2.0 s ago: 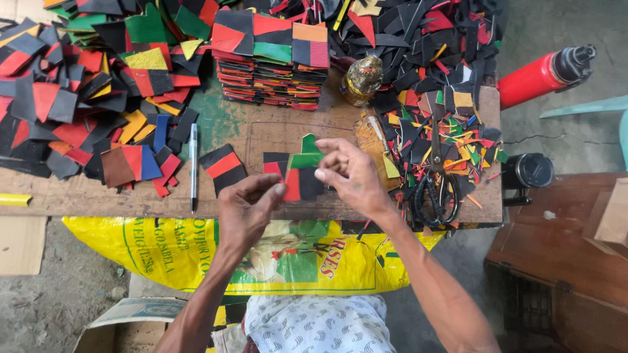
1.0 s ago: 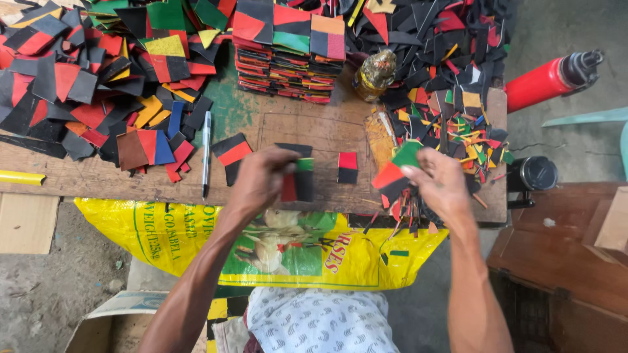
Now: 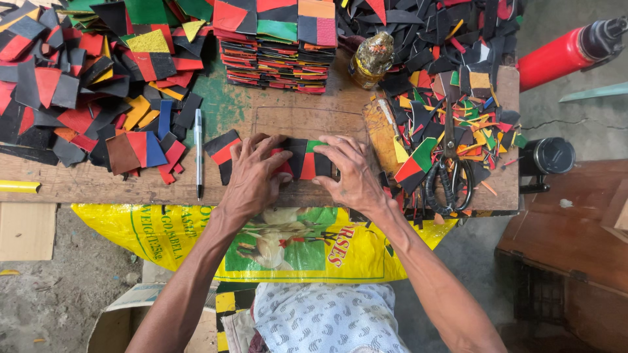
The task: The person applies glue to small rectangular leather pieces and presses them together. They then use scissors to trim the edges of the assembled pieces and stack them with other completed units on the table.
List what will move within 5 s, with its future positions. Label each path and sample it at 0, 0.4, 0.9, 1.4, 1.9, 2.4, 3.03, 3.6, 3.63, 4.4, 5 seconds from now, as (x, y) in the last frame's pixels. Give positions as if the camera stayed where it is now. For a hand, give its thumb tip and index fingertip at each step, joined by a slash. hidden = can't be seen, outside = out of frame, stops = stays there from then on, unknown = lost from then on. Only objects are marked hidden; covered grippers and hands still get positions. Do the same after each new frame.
left hand: (285, 179)/(290, 154) (286, 179)/(289, 154) (285, 179)/(289, 153) (285, 179)/(289, 154) (279, 197)/(269, 203) (254, 202)/(251, 195) (273, 192)/(271, 186) (272, 193)/(271, 186) (272, 193)/(272, 186) (275, 192)/(275, 185) (287, 182)/(281, 167)
right hand: (316, 183)/(316, 149) (315, 182)/(318, 144) (317, 184)/(316, 154) (319, 175)/(320, 149) (374, 186)/(374, 177) (387, 179)/(381, 168) (387, 176)/(383, 165) (376, 219)/(362, 203) (376, 220)/(363, 204) (371, 208)/(368, 205) (328, 183)/(331, 159)

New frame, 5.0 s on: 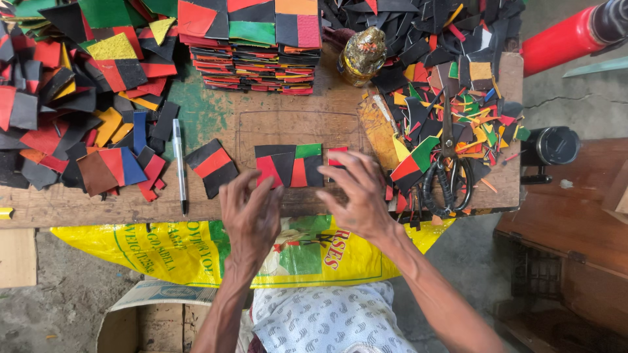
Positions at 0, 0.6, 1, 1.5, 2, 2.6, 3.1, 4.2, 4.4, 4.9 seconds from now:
leather patch with pointed green end, red and black: (414, 164) (414, 164) (414, 164) (407, 165) (481, 122) (407, 114) (407, 114) (407, 114) (407, 114) hidden
black-handled scissors: (448, 162) (448, 162) (448, 162) (448, 162) (448, 162) (438, 154) (433, 149) (421, 149) stops
black leather patch with orange stripe: hidden hidden hidden hidden hidden hidden hidden (477, 91) (436, 107) (436, 107)
left hand: (279, 193)/(272, 179) (279, 185)/(279, 164) (281, 182)/(285, 156) (248, 193)/(245, 182) (248, 189)/(246, 178) (246, 189)/(243, 179) (248, 189)/(244, 179) (249, 195)/(246, 182) (248, 192)/(246, 181) (242, 189)/(241, 178)
right hand: (321, 193)/(324, 169) (305, 189)/(302, 163) (306, 185)/(303, 161) (409, 182)/(407, 154) (492, 130)/(504, 112) (437, 180)/(457, 161) (441, 160)/(455, 152) (499, 76)/(493, 60) (461, 39)/(461, 29) outside

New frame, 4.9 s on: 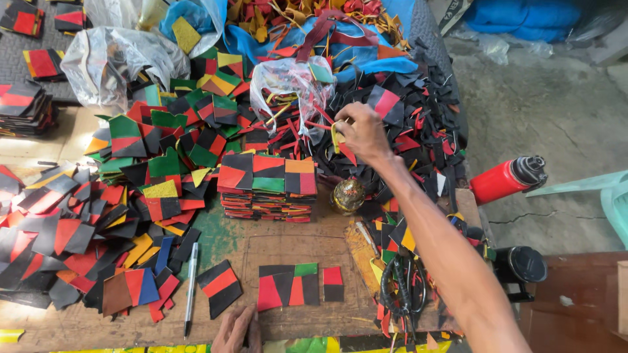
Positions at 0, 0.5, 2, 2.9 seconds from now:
thin yellow leather strip: (336, 137) (332, 345) outside (320, 306)
left hand: (251, 316)/(252, 305) outside/(336, 343) outside/(291, 342) (316, 280)/(309, 275)
right hand: (336, 123)/(337, 119) (329, 345)/(332, 329) outside (365, 296)/(365, 285)

